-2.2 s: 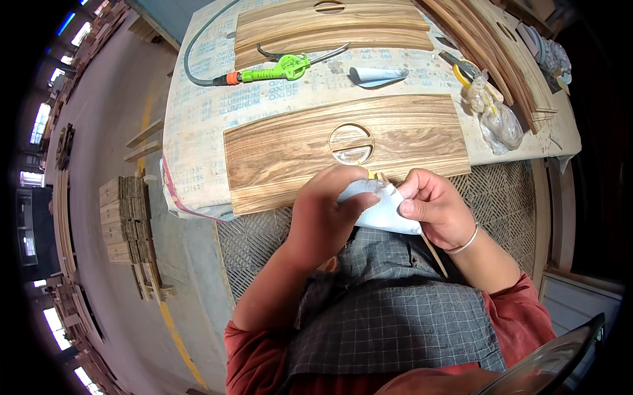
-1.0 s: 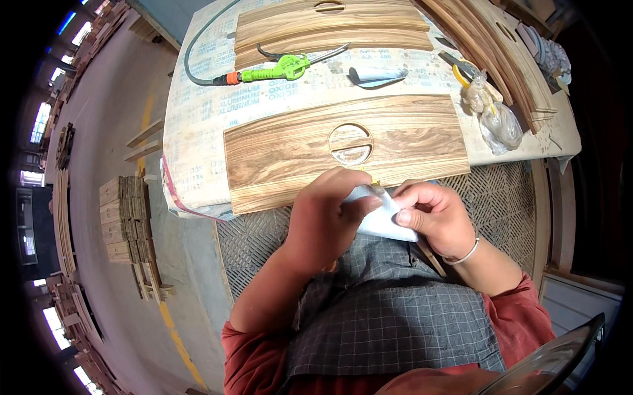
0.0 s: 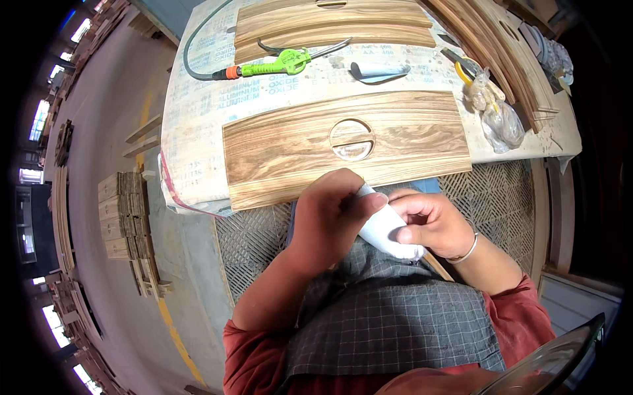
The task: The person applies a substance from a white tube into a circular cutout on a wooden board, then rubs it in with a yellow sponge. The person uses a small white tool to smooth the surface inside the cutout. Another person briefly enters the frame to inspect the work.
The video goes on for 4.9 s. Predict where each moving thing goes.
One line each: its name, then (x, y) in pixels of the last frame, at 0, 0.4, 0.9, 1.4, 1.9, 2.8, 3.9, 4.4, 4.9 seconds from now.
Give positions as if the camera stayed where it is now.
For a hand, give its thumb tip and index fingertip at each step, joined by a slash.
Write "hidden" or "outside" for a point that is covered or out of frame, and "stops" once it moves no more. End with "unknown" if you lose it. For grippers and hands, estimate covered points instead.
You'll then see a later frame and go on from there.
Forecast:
white sandpaper sheet: (387, 229) (396, 228) (402, 232) (398, 203) (398, 207) (396, 216) (367, 155) (369, 151) (388, 147)
thin wooden stick: (431, 260) (433, 260) (439, 263) hidden hidden (483, 216) (457, 150) (459, 136) (471, 131)
small glue bottle with yellow nozzle: (381, 186) (384, 186) (377, 194) (376, 189) (379, 195) (374, 208) hidden hidden hidden
left hand: (379, 203)/(364, 202) (385, 206)/(377, 188) (378, 208)/(373, 200) (360, 192)/(370, 200) (370, 202)/(372, 209) (379, 213)/(369, 221) (335, 87)/(331, 74) (334, 93)/(331, 82) (333, 92)/(330, 86)
right hand: (395, 227)/(378, 214) (407, 226)/(385, 211) (406, 226)/(388, 219) (407, 211)/(395, 203) (409, 215)/(397, 205) (407, 223)/(403, 214) (379, 166)/(363, 152) (381, 162)/(363, 152) (395, 158)/(375, 146)

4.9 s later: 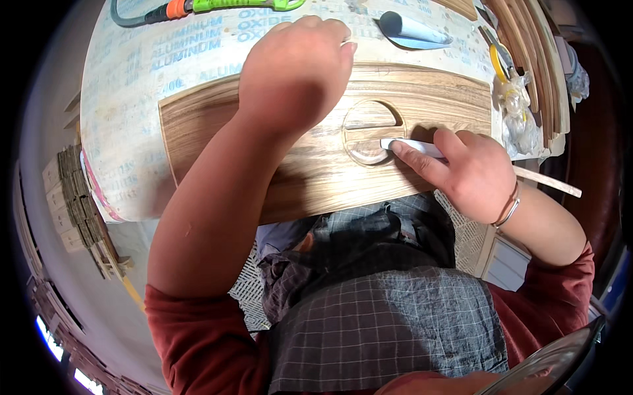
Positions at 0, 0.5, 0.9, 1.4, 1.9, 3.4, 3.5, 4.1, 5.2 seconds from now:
white sandpaper sheet: (417, 147) (417, 146) (407, 148) (389, 121) (383, 145) (395, 143) (396, 144) (401, 146) (394, 91)
thin wooden stick: (529, 175) hidden hidden hidden hidden (511, 201) (511, 204) (510, 197) (498, 168)
left hand: (344, 49)/(339, 36) (346, 46)/(334, 38) (346, 46)/(333, 40) (344, 48)/(333, 45) (346, 44)/(332, 39) (347, 48)/(337, 44) (350, 47)/(340, 43) (339, 46)/(327, 44) (343, 46)/(329, 44)
right hand: (424, 164)/(399, 143) (427, 153)/(408, 138) (416, 156)/(397, 140) (413, 136)/(389, 121) (402, 149)/(383, 137) (423, 165)/(400, 146) (428, 167)/(405, 147) (409, 168)/(387, 144) (388, 136)/(375, 92)

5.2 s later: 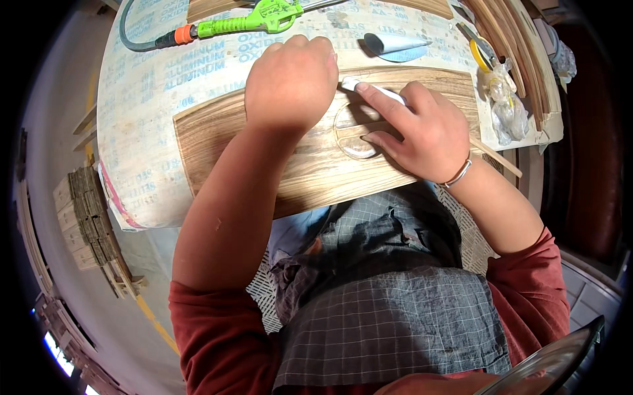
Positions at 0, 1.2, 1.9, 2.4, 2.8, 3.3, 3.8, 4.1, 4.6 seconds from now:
white sandpaper sheet: (379, 92) (381, 137) (372, 141) (380, 138) (366, 140) (392, 136) (359, 141) (363, 140) (433, 136)
thin wooden stick: (485, 149) (498, 136) (493, 146) (511, 150) (498, 147) (518, 153) (497, 148) (499, 148) (505, 145)
left hand: (330, 58)/(318, 58) (325, 54)/(313, 54) (324, 56)/(313, 55) (326, 56)/(315, 55) (324, 55)/(312, 57) (329, 57)/(320, 53) (326, 58)/(316, 58) (330, 58)/(315, 59) (348, 143)/(351, 120)
right hand: (380, 134)/(361, 94) (391, 152)/(375, 140) (376, 152)/(380, 146) (409, 152)/(388, 140) (388, 144)/(369, 131) (406, 138)/(393, 131) (374, 139)/(367, 134) (378, 138)/(371, 135) (445, 145)/(436, 134)

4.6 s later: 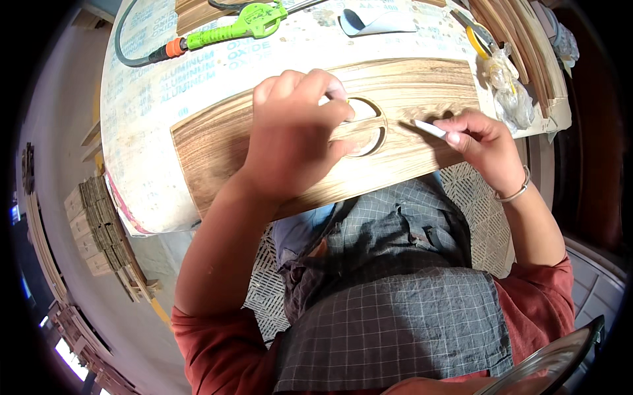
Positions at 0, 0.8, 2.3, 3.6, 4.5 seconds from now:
white sandpaper sheet: (431, 129) (385, 130) (366, 136) (370, 143) (371, 145)
thin wooden stick: (506, 134) (515, 127) (503, 137) (482, 119) (492, 134)
small glue bottle with yellow nozzle: (326, 100) (325, 53) hidden hidden hidden
left hand: (343, 141)/(344, 118) (318, 65)/(323, 52) (335, 70)/(324, 68) (345, 70)/(346, 62) (351, 74)/(355, 44)
right hand: (444, 137)/(434, 127) (408, 132)/(391, 124) (388, 145)/(390, 134) (383, 153)/(361, 149) (382, 161)/(371, 149)

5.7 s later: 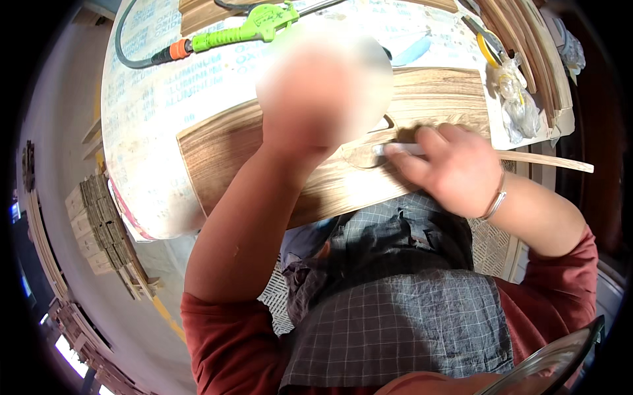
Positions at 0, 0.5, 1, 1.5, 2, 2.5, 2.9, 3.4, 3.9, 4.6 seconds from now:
white sandpaper sheet: (404, 149) (388, 147) (379, 152) (410, 144) (360, 154) (389, 143) (378, 157) (376, 162) stops
thin wooden stick: (516, 156) (508, 156) (490, 173) (511, 177) (491, 173) (518, 124) (497, 143) (508, 125) (517, 117) (508, 107)
left hand: (367, 80)/(367, 52) (358, 76)/(359, 64) (354, 80)/(348, 71) (350, 87)/(352, 74) (345, 88)/(351, 75) (339, 89)/(349, 75) (364, 77)/(364, 64) (344, 88)/(358, 74) (355, 79)/(350, 65) (348, 84)/(348, 74)
right hand: (412, 166)/(399, 151) (398, 165)/(387, 150) (385, 167)/(367, 152) (413, 160)/(401, 144) (391, 160)/(363, 147) (424, 150)/(404, 142) (398, 169)/(372, 161) (416, 161)/(388, 156) (424, 155)/(397, 152) (418, 156)/(391, 152)

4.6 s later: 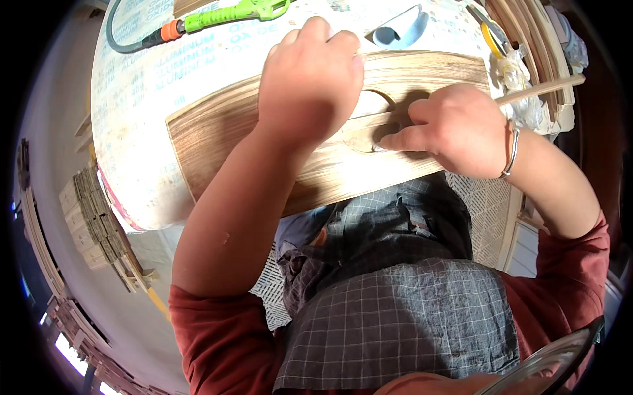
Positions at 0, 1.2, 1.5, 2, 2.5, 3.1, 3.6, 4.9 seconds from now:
white sandpaper sheet: (381, 148) (383, 177) (378, 172) (370, 149) (381, 148) (378, 149) (376, 147) (376, 138)
thin wooden stick: (514, 97) (446, 221) (472, 184) (505, 129) (522, 99) (512, 99) (518, 115) (498, 149)
left hand: (348, 67)/(348, 56) (348, 66)/(349, 52) (339, 70)/(348, 54) (358, 58)/(352, 47) (351, 60)/(346, 56) (352, 64)/(349, 55) (353, 62)/(347, 52) (343, 69)/(351, 58)
right hand: (420, 143)/(392, 138) (390, 166)/(342, 138) (395, 173)/(369, 159) (401, 153)/(373, 142) (423, 139)/(395, 139) (415, 147)/(394, 144) (415, 148)/(389, 140) (383, 154)/(364, 140)

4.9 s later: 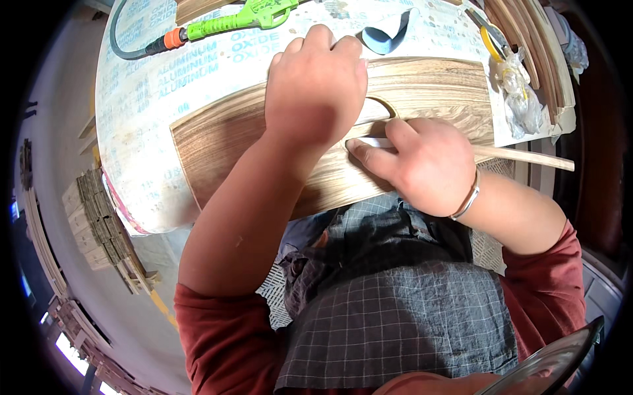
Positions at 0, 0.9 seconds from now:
white sandpaper sheet: (375, 143) (406, 132)
thin wooden stick: (497, 152) (522, 105)
left hand: (342, 75)/(349, 64) (352, 67)/(345, 58)
right hand: (382, 159)/(363, 145) (422, 142)/(394, 138)

